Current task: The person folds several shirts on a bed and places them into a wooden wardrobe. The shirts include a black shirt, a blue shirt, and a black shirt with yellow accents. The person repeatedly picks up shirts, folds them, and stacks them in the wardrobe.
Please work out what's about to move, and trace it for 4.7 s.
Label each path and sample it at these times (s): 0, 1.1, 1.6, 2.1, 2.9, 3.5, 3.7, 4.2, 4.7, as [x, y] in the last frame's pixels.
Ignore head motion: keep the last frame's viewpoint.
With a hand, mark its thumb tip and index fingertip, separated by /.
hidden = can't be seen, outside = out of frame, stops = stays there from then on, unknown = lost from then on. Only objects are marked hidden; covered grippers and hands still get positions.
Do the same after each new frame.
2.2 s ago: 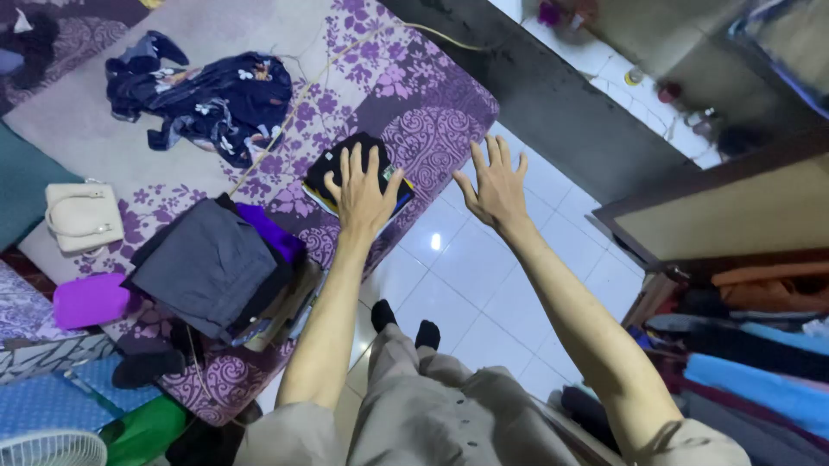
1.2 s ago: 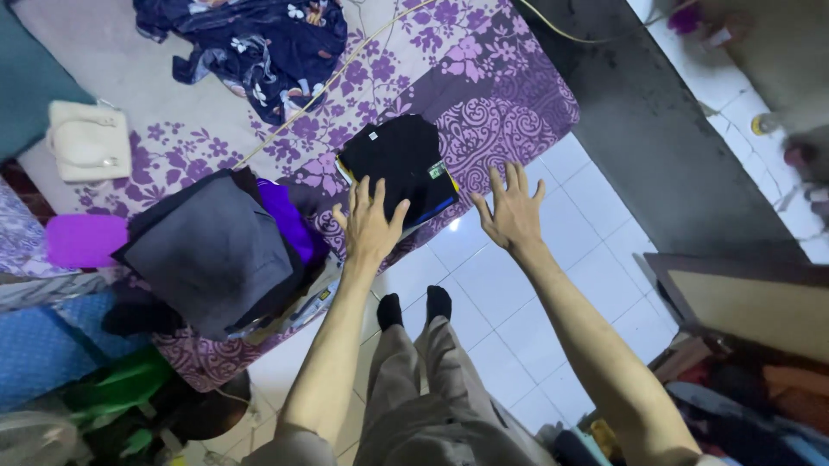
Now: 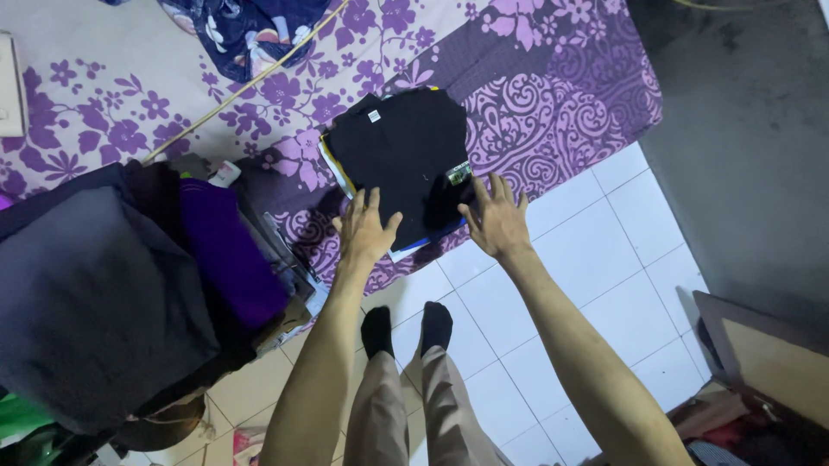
black folded shirt with white tag and green logo: [400, 163] [400, 163] [400, 167] [403, 178] [408, 195] [408, 212] [408, 213] [421, 223] [465, 237]
left hand: [399, 211]/[376, 188] [392, 223]/[373, 200] [390, 222]/[372, 208] [386, 201]/[360, 201] [387, 224]/[344, 190] [387, 227]/[363, 200] [386, 230]/[359, 198] [393, 236]/[368, 197] [421, 246]/[401, 188]
right hand: [459, 205]/[474, 179] [442, 214]/[463, 167] [458, 199]/[463, 184] [461, 202]/[464, 177] [448, 227]/[447, 168] [448, 214]/[444, 187] [446, 220]/[443, 188] [465, 230]/[462, 191] [509, 248]/[514, 201]

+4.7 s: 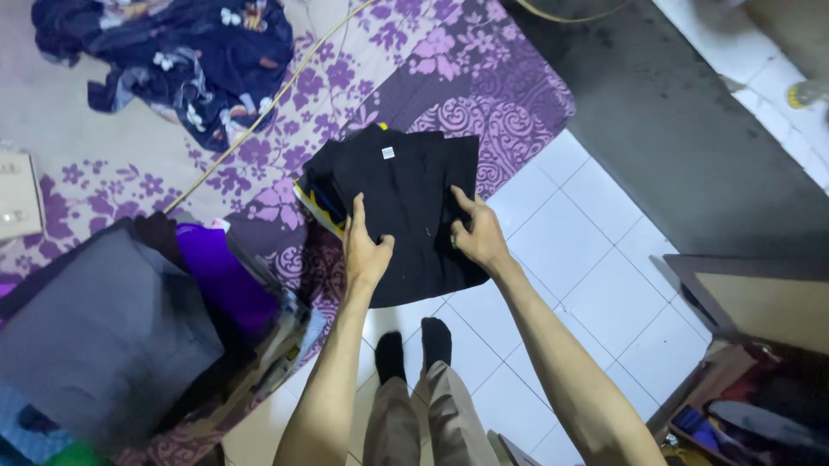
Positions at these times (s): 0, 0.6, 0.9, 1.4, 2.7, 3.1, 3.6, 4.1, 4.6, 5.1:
black folded shirt with white tag and green logo: [412, 216] [465, 219] [499, 221] [629, 256] outside outside outside outside hidden hidden
left hand: [383, 237]/[358, 193] [419, 233]/[403, 163] [453, 240]/[439, 153] [567, 264]/[579, 145] outside outside outside outside unknown
right hand: [456, 224]/[451, 185] [526, 235]/[528, 181] [577, 244]/[587, 186] [737, 304]/[766, 227] outside outside outside outside unknown

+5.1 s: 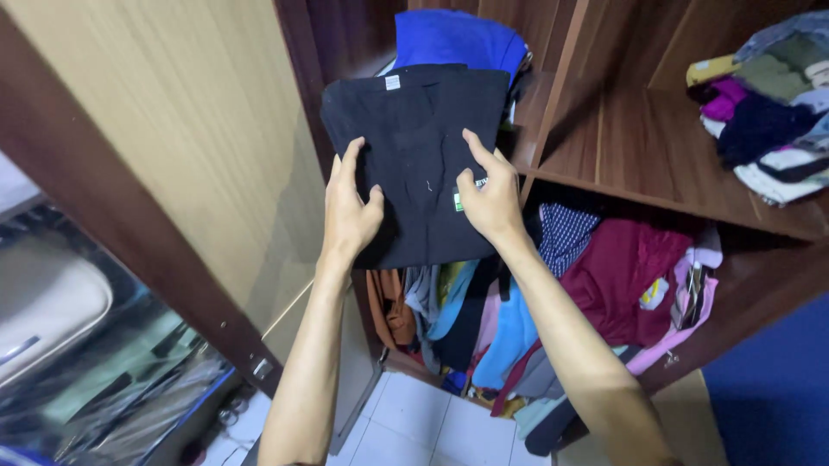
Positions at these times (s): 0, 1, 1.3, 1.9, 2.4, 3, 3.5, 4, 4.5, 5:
black folded shirt with white tag and green logo: [417, 166] [445, 59] [457, 43] [466, 64] [468, 58] [466, 61] [463, 82] stops
left hand: [376, 189]/[362, 136] [394, 57]/[392, 5] [406, 26]/outside [420, 54]/[418, 32] [408, 38]/[410, 12] [426, 48]/[419, 24] [425, 55]/[415, 47] [417, 67]/[410, 58] [409, 83]/[405, 72] [407, 105]/[403, 90]
right hand: [466, 172]/[461, 128] [491, 51]/[494, 7] [501, 26]/outside [493, 64]/[505, 55] [506, 46]/[512, 27] [479, 50]/[493, 45] [461, 57]/[486, 58] [470, 72]/[490, 71] [466, 91]/[483, 79] [458, 118]/[478, 97]

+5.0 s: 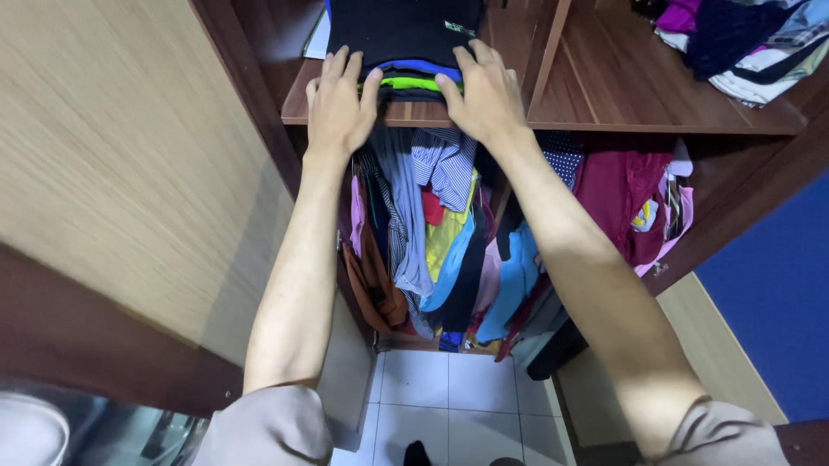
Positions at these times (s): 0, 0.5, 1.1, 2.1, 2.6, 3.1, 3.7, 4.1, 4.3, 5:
left hand: [376, 72]/[361, 54] [386, 122]/[367, 108] [401, 196]/[373, 177] [406, 341]/[366, 314] [410, 412]/[363, 390] outside outside outside outside outside
right hand: [440, 76]/[455, 47] [446, 120]/[463, 84] [466, 185]/[476, 146] [470, 305]/[474, 262] [465, 362]/[463, 315] [466, 407]/[453, 363] outside outside outside outside

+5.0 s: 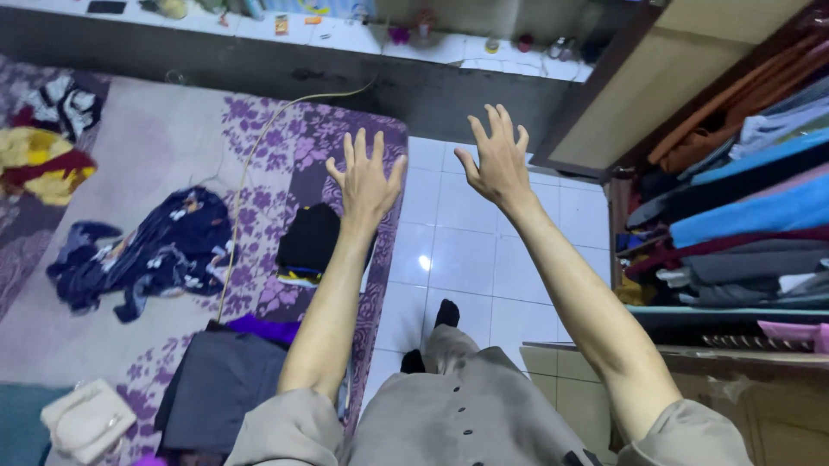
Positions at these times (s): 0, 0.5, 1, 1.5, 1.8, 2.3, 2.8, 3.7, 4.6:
left hand: [403, 160]/[381, 136] [337, 207]/[312, 190] [310, 221]/[285, 215] [317, 235]/[296, 238] [325, 243]/[304, 246] [330, 249]/[315, 254] [338, 256]/[324, 259] [348, 259]/[330, 264] [351, 268]/[347, 275]
right hand: [455, 149]/[471, 120] [387, 182]/[393, 151] [357, 190]/[357, 163] [352, 195]/[349, 175] [353, 201]/[349, 183] [351, 211]/[350, 196] [356, 225]/[353, 211] [354, 236]/[351, 220] [357, 233]/[360, 219]

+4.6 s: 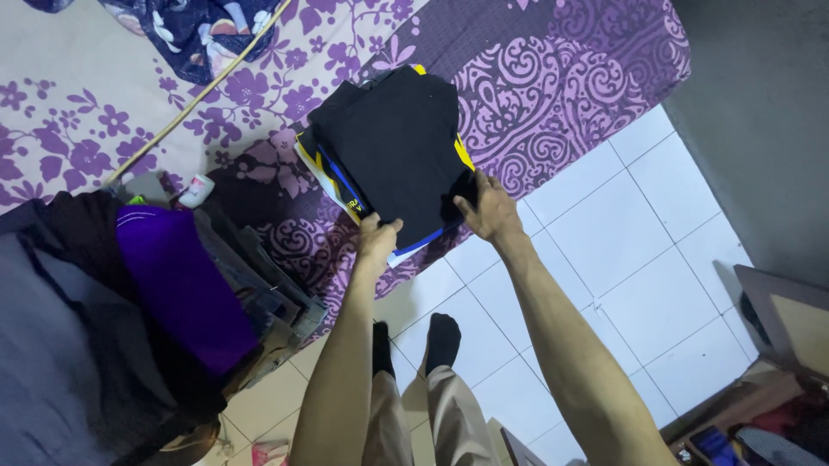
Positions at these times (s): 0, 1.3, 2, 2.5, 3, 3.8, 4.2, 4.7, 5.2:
plain black folded shirt: [400, 158] [394, 182] [399, 201] [407, 211] [425, 239] [500, 288] [577, 373] outside outside
left hand: [401, 220]/[389, 216] [386, 238]/[358, 209] [380, 225]/[359, 203] [380, 234]/[347, 204] [394, 264]/[380, 201] [443, 309]/[430, 217] [500, 382]/[501, 269] outside unknown
right hand: [455, 195]/[476, 170] [439, 219]/[448, 176] [428, 203]/[432, 206] [428, 213]/[456, 184] [467, 248]/[493, 179] [574, 316]/[613, 242] [683, 425]/[761, 338] outside unknown

